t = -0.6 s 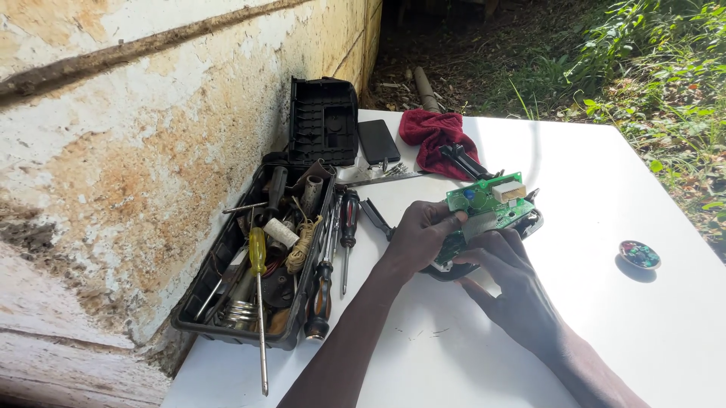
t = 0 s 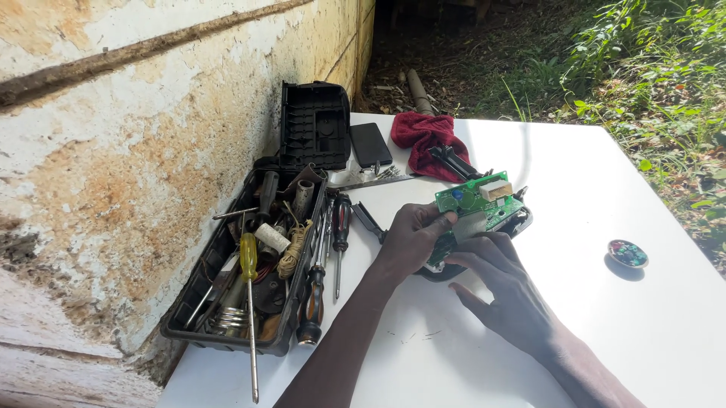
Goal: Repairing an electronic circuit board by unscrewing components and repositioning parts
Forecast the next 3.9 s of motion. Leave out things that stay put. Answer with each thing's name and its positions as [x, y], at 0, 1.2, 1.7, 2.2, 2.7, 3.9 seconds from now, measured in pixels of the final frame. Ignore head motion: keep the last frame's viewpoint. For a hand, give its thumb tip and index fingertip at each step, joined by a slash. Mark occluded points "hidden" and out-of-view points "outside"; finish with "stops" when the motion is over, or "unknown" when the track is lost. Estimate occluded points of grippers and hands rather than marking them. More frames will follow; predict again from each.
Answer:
right hand: [451, 284]/[447, 257] [511, 234]/[517, 222] [513, 233]/[515, 217] [498, 247]/[484, 232] [484, 263]/[484, 238] [481, 267]/[483, 238]

